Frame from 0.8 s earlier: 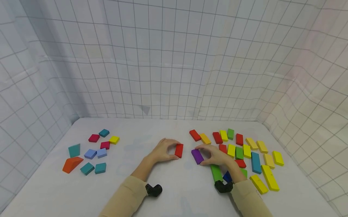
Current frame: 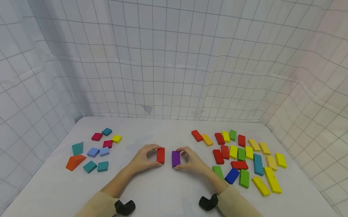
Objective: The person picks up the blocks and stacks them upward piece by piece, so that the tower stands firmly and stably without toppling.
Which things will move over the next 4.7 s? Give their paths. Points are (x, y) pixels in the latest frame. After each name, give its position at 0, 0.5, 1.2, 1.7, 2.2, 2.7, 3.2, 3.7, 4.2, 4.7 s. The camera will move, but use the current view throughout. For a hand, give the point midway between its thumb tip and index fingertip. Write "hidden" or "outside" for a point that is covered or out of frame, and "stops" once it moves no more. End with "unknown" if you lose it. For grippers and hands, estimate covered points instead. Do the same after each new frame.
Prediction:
red rectangular block: (161, 156) (153, 161) stops
purple rectangular block: (176, 159) (163, 160) stops
green rectangular block: (218, 172) (218, 172) (218, 172) (218, 172) (218, 172) (218, 172) (219, 175) (217, 174) (193, 161) (176, 159)
red rectangular block: (218, 157) (218, 157) (218, 157) (218, 157) (218, 157) (218, 157) (218, 156) (219, 156) (206, 157) (190, 160)
left hand: (156, 156) (149, 160) (148, 161) (148, 161) (162, 160) (197, 168) (213, 175) (212, 174) (188, 162) (171, 159)
right hand: (170, 159) (158, 160) (155, 161) (156, 160) (195, 150) (213, 154) (213, 156) (213, 156) (201, 157) (184, 160)

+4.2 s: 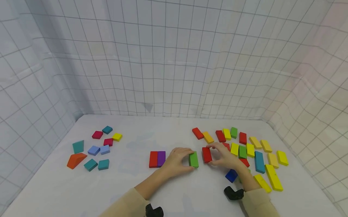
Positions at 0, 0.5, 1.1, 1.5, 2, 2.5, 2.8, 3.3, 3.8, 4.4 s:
green rectangular block: (194, 159) (176, 157) (170, 158) stops
red rectangular block: (207, 155) (190, 158) (180, 159) stops
red rectangular block: (198, 133) (198, 133) (198, 133) (198, 133) (198, 133) (198, 133) (198, 133) (196, 134) (194, 134) (170, 140)
left hand: (189, 160) (172, 157) (165, 159) (164, 159) (163, 160) (159, 158) (150, 159) (147, 162) stops
right hand: (202, 155) (185, 158) (175, 159) (172, 159) (171, 159) (182, 141) (191, 133) (192, 135) (190, 136) (167, 141)

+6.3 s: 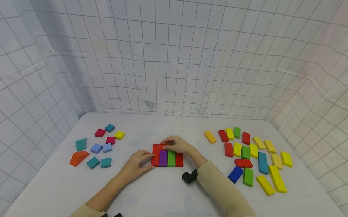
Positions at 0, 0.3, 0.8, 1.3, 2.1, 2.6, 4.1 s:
orange-yellow rectangular block: (210, 137) (210, 137) (210, 135) (210, 136) (177, 144) (174, 146) (175, 147)
right hand: (157, 145) (172, 135) (204, 136) (205, 139) (174, 145) (173, 145) (217, 136)

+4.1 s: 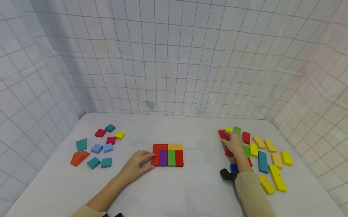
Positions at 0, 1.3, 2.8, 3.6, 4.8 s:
red rectangular block: (223, 135) (190, 146) (159, 170) stops
right hand: (217, 135) (186, 147) (156, 169) (219, 145) (219, 149)

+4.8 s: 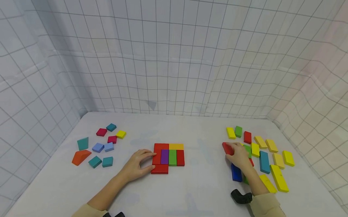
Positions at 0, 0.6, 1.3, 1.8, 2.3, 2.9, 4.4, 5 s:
red rectangular block: (228, 149) (221, 149) (177, 170) stops
yellow rectangular block: (239, 148) (239, 148) (239, 148) (239, 148) (239, 148) (239, 148) (178, 153) (162, 154)
right hand: (221, 149) (216, 150) (173, 170) (172, 169) (173, 166) (227, 145) (171, 154) (155, 155)

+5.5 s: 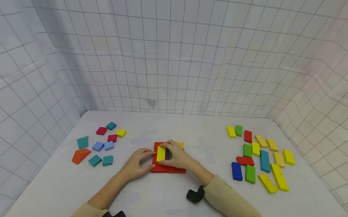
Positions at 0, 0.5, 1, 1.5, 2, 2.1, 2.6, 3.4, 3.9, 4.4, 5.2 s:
yellow rectangular block: (231, 132) (231, 132) (231, 132) (231, 132) (230, 133) (228, 133) (198, 141) (178, 154) stops
dark blue rectangular block: (237, 171) (237, 171) (235, 166) (230, 156) stops
left hand: (150, 159) (151, 157) (156, 155) unknown
right hand: (154, 154) (192, 144) (224, 135) (225, 132) (224, 133) (222, 132) (193, 141) (173, 155) (172, 155) (198, 147) (279, 178)

